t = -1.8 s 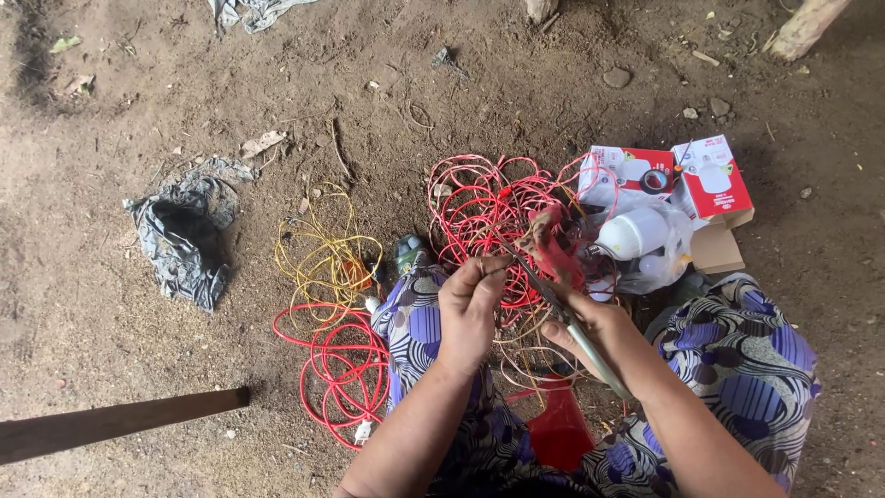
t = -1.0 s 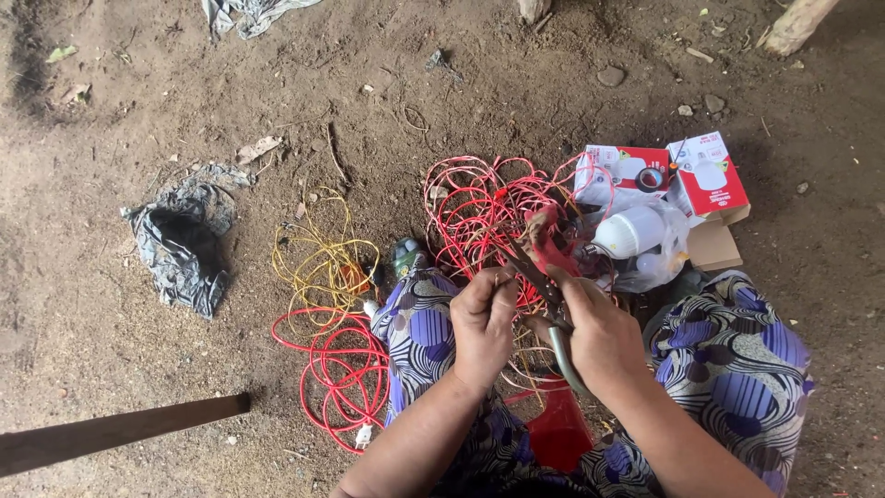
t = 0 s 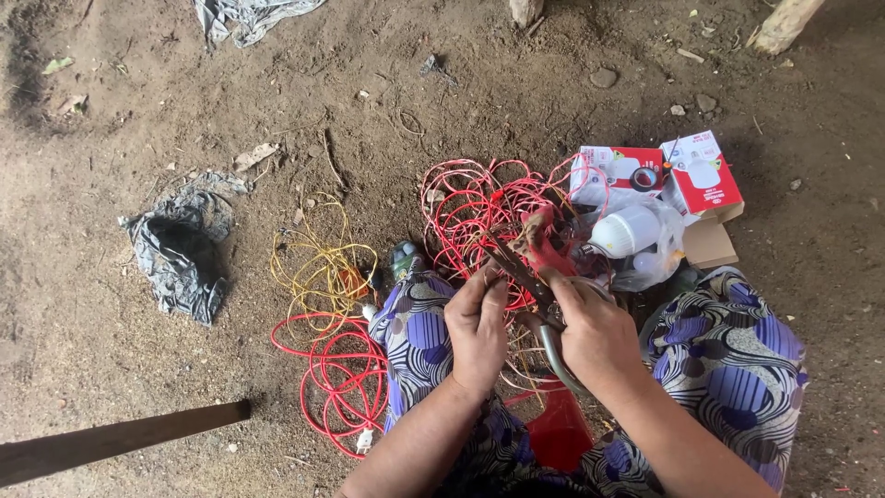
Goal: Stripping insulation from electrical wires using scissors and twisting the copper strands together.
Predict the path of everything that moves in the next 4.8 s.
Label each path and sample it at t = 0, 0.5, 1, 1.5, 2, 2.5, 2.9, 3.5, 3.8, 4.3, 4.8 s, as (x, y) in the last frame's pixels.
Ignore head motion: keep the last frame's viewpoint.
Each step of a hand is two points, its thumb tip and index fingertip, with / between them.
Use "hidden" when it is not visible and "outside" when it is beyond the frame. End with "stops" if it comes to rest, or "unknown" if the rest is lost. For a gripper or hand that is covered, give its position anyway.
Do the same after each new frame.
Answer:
left hand: (496, 286)/(503, 269) (496, 285)/(502, 266) (498, 285)/(507, 273) (492, 288)/(501, 265) (497, 287)/(507, 272) (496, 284)/(510, 280) (479, 266)/(491, 272) (483, 274)/(496, 275) (483, 279)/(498, 285) stops
right hand: (525, 312)/(537, 268) (529, 308)/(538, 272) (570, 299)/(548, 247) (568, 290)/(540, 265) (560, 289)/(539, 280) (555, 304)/(543, 260) (509, 342)/(519, 264) (531, 315)/(528, 251) (541, 307)/(530, 250) (522, 321)/(524, 281) (528, 326)/(532, 308)

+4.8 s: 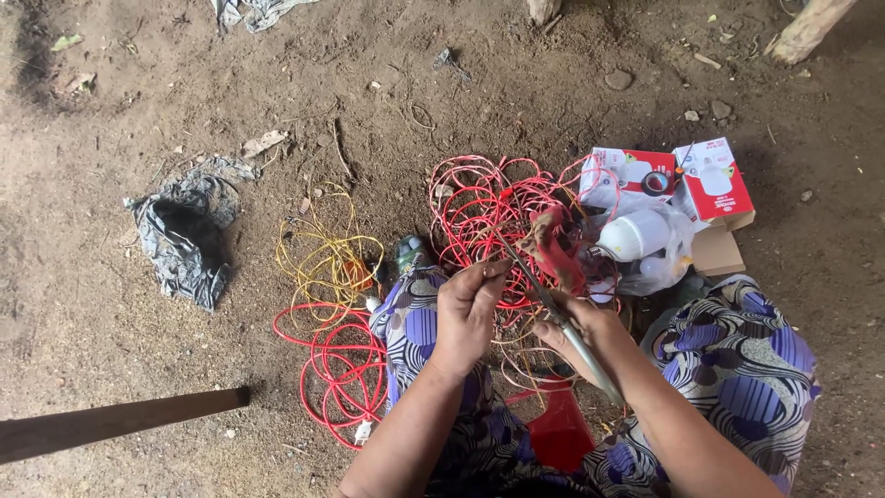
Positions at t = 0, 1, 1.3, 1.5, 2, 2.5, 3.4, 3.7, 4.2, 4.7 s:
large scissors with grey-green handles: (556, 313) (546, 305) (548, 304) (545, 302) (547, 303) (552, 304) (617, 278) (587, 282) (612, 275) (604, 273)
thin tan electrical wire: (523, 349) (510, 345) (508, 341) (506, 341) (518, 348) (530, 350) (535, 345) stops
left hand: (498, 278)/(510, 274) (475, 275)/(487, 265) (487, 274)/(494, 271) (481, 271)/(491, 281) (486, 281)/(503, 279) (498, 287)/(507, 275) (509, 287)/(527, 280) (528, 302)/(539, 305) (531, 298)/(534, 310) (534, 302)/(535, 300)
right hand: (538, 325)/(542, 306) (546, 317)/(549, 244) (549, 313)/(542, 253) (534, 324)/(547, 254) (543, 303)/(552, 252) (557, 307)/(548, 265) (578, 286)/(582, 254) (549, 291)/(560, 252) (572, 274)/(594, 240) (566, 286)/(584, 243)

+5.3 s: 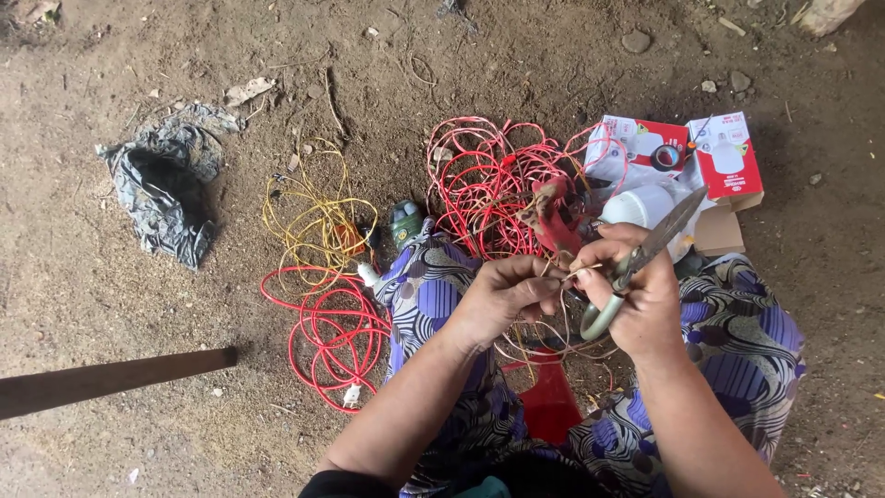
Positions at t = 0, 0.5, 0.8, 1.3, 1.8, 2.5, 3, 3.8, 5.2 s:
large scissors with grey-green handles: (629, 268) (600, 279) (583, 301) (553, 296) (556, 300) (561, 298) (565, 296) (571, 297) (603, 280)
thin tan electrical wire: (542, 329) (512, 316) (505, 314) (507, 318) (511, 319) (519, 326) (523, 326) stops
left hand: (548, 284)/(557, 280) (502, 255)/(502, 257) (493, 248)/(492, 248) (491, 247)/(490, 243) (490, 245)/(492, 243) (497, 251)/(497, 253) (499, 255)/(503, 261) (497, 257)/(495, 260) (521, 264)/(519, 258)
right hand: (583, 271)/(605, 229) (582, 303)/(597, 251) (555, 355)/(584, 266) (539, 368)/(550, 264) (532, 379)/(557, 272) (592, 300)/(576, 274) (590, 307)/(574, 278) (593, 300)/(580, 275) (560, 284)/(603, 239)

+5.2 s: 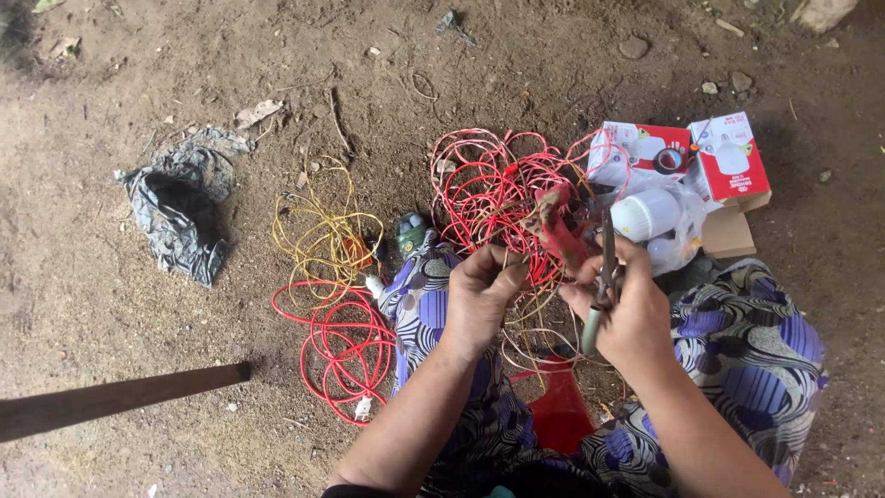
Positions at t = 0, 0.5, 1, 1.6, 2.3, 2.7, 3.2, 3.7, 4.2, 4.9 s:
large scissors with grey-green handles: (606, 284) (559, 294) (559, 302) (560, 298) (604, 285) (634, 266) (634, 267) (638, 267) (645, 264) (641, 273)
thin tan electrical wire: (532, 329) (516, 324) (512, 325) (523, 333) (538, 331) (544, 331) (548, 336) stops
left hand: (525, 270)/(523, 264) (500, 254)/(499, 248) (500, 251)/(497, 249) (514, 258)/(500, 267) (517, 264)/(515, 277) (549, 290)/(546, 291) (551, 294)/(553, 291) (553, 301)/(555, 298) (549, 300)/(564, 297) (554, 297)/(566, 289)
right hand: (564, 289)/(604, 243) (582, 322)/(558, 254) (582, 321)/(557, 264) (551, 317)/(578, 275) (573, 284)/(606, 261) (579, 276)/(602, 243) (583, 274)/(602, 240) (584, 274)/(602, 240) (587, 281)/(608, 240) (590, 285)/(605, 243)

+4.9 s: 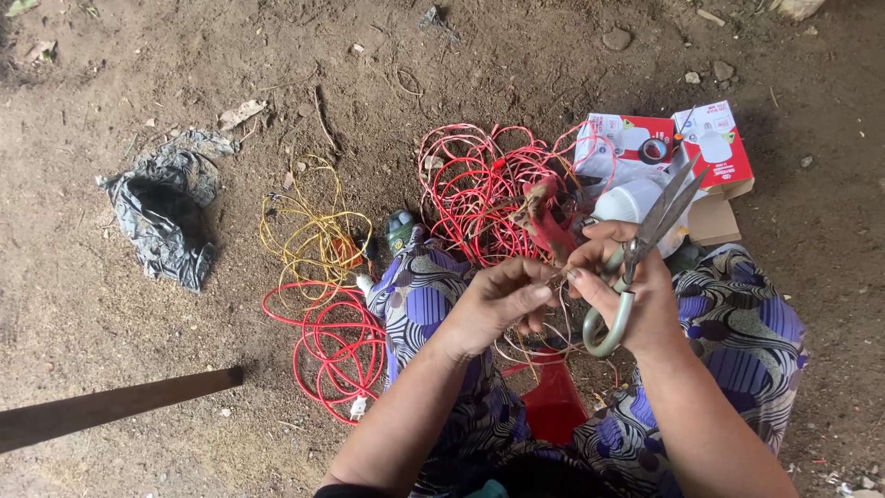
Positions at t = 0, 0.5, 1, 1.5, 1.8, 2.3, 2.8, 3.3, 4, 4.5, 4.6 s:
large scissors with grey-green handles: (629, 260) (617, 266) (609, 262) (549, 284) (551, 280) (554, 291) stops
thin tan electrical wire: (539, 335) (539, 335) (541, 331) (521, 313) (524, 311) (520, 318) stops
left hand: (543, 288)/(554, 280) (539, 285)/(551, 277) (527, 275)/(534, 267) (481, 248)/(481, 241) (479, 250)/(478, 236) (492, 259)/(487, 248) (489, 258)/(480, 251) (494, 254)/(487, 246) (500, 258)/(478, 265) (490, 250)/(495, 248) (492, 251)/(493, 246)
right hand: (579, 275)/(592, 231) (569, 273)/(586, 234) (566, 266)/(580, 227) (524, 330)/(551, 262) (565, 318)/(561, 254) (536, 318)/(577, 283) (539, 312)/(581, 275) (540, 315)/(579, 283) (547, 311)/(586, 271) (540, 316)/(585, 288) (542, 317)/(583, 277)

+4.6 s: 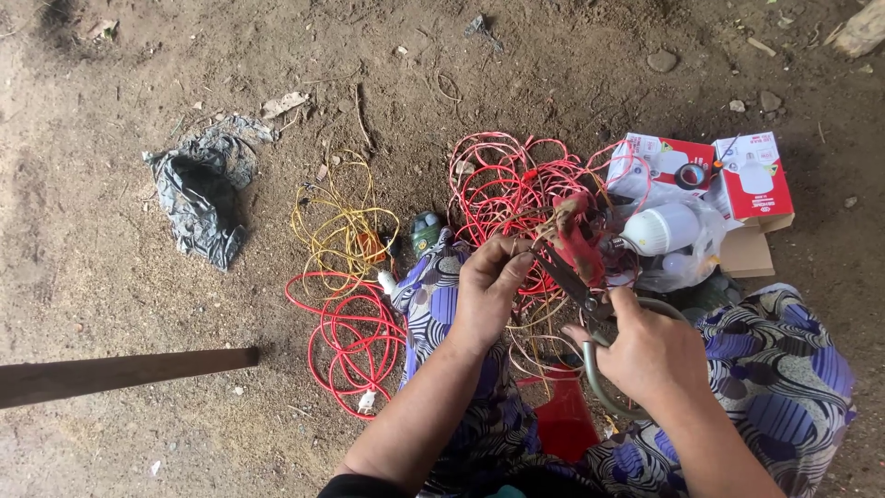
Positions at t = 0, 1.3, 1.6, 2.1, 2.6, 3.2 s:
large scissors with grey-green handles: (589, 307) (606, 286) (545, 240) (500, 338) (504, 327) (535, 308)
thin tan electrical wire: (535, 332) (551, 333) (578, 375) (560, 337) (560, 337) (528, 370)
left hand: (530, 260)/(531, 254) (565, 292)/(559, 287) (642, 366)/(649, 333) unknown
right hand: (572, 330)/(618, 295) (570, 276)/(588, 244) (556, 275)/(562, 247) (515, 351)/(508, 335) (505, 344)/(507, 321) (526, 314)/(528, 294)

